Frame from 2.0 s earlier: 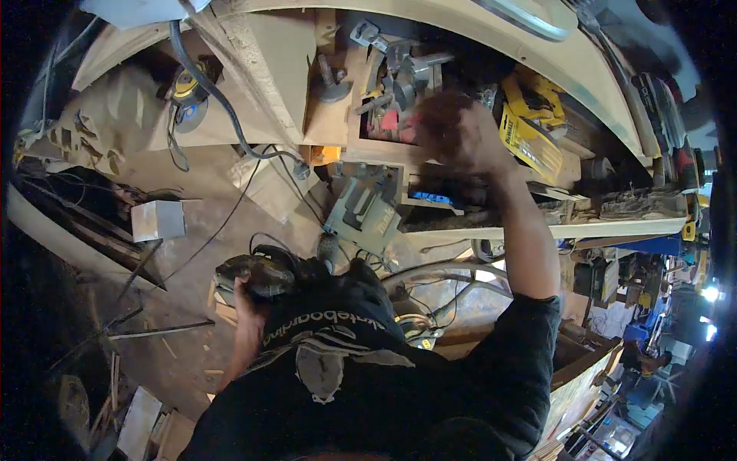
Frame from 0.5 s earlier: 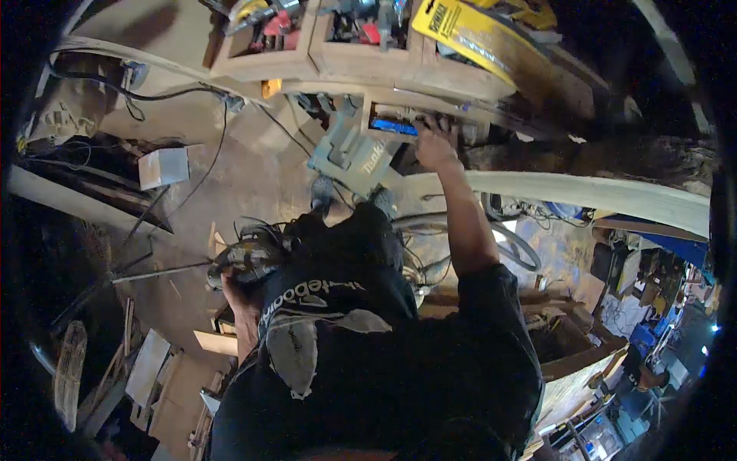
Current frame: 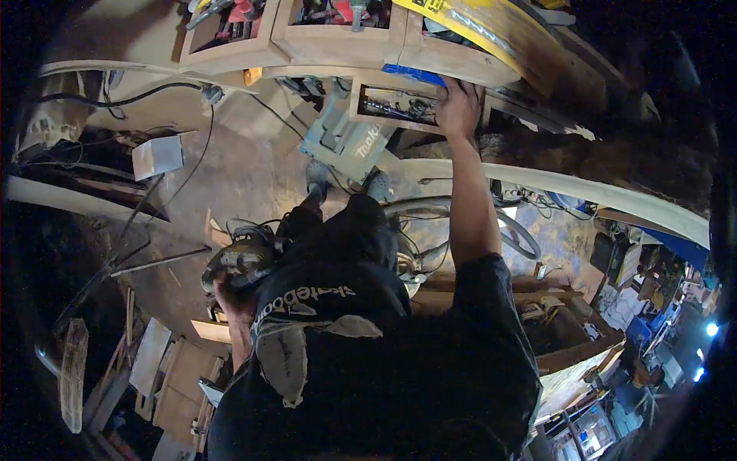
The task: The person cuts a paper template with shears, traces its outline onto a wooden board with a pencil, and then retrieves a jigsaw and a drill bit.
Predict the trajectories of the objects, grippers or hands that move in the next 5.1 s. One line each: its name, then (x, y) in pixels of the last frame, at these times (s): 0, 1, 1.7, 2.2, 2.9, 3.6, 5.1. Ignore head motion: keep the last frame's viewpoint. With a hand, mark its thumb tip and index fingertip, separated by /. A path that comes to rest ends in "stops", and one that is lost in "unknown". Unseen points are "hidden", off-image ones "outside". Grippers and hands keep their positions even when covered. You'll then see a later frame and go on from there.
grey corded jigsaw: (242, 258) (242, 261) (243, 269) (247, 265) (245, 272) (249, 260) (482, 390)
blue drill bit holder: (415, 76) (392, 101) (359, 89) (350, 79) (410, 111) stops
left hand: (222, 273)/(231, 261) (218, 274)/(226, 259) (220, 278)/(226, 265) (221, 277)/(229, 265) (223, 281)/(232, 268) (229, 275)/(237, 268) (384, 285)/(407, 256)
right hand: (440, 91)/(447, 71) (433, 87)/(444, 92) (365, 87)/(398, 71) (342, 98)/(348, 81) (421, 119)/(440, 102) (398, 147)/(417, 127) (459, 405)/(486, 385)

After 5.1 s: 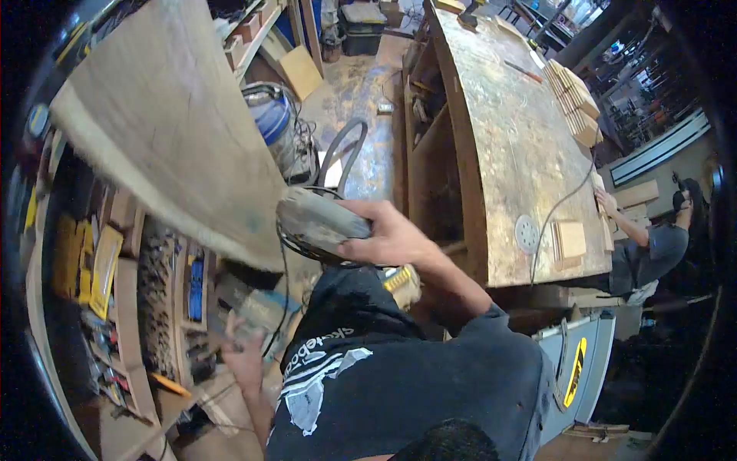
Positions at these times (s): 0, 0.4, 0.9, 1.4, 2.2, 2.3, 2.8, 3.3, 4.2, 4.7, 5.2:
grey corded jigsaw: (320, 226) (387, 45) (433, 15) (436, 3) outside outside outside outside outside outside outside
left hand: (259, 329)/(236, 312) (332, 144)/(327, 131) (406, 47)/(413, 38) (418, 6)/(425, 1) outside outside outside (357, 20)/(356, 25) (404, 1)/(405, 7) outside outside
right hand: (342, 251)/(329, 216) (416, 80)/(396, 56) (470, 21)/(467, 18) outside outside outside outside outside outside outside outside

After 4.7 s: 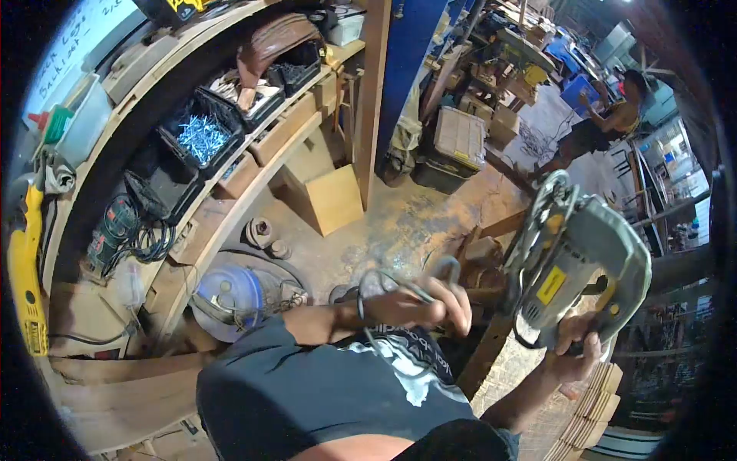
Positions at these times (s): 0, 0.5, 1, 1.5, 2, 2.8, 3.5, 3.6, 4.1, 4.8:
grey corded jigsaw: (573, 267) (534, 323) (581, 362) (596, 396) (582, 396) (538, 393) (542, 374) (544, 373) stops
left hand: (440, 326)/(462, 322) (370, 145)/(392, 148) (352, 230)/(354, 248) (385, 266)/(374, 269) (547, 367)/(558, 357) (530, 235)/(528, 242) (463, 242)/(452, 239) (472, 233)/(461, 229) (541, 294)/(537, 288) (450, 308)/(443, 305)
right hand: (593, 334)/(591, 320) (585, 371)/(589, 326) (599, 393)/(591, 393) (593, 432)/(582, 428) (575, 447)/(578, 436) (569, 435)/(584, 416) (567, 379)/(576, 379) (568, 377)/(575, 377) (558, 362)/(577, 367) (477, 408)/(470, 405)

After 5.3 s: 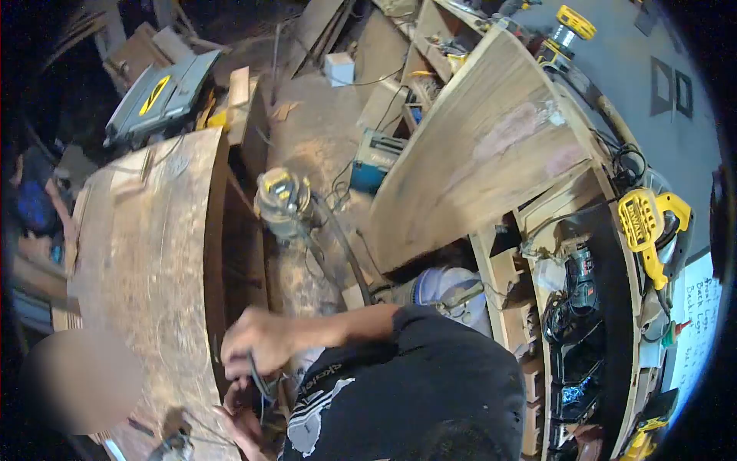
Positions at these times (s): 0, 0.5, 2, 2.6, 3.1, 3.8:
large wooden board: (484, 156) (484, 156) (484, 156) (502, 146) (499, 135) (391, 140)
left hand: (217, 406)/(236, 386) (155, 271)/(167, 268) (167, 296)/(152, 292) (274, 130)/(260, 118) (455, 64)/(464, 64) (400, 79)/(406, 80)
right hand: (236, 374)/(241, 365) (242, 332)/(245, 323) (512, 170)/(539, 180) (543, 171)/(557, 194) (537, 213)/(547, 232) (485, 238)/(502, 267)

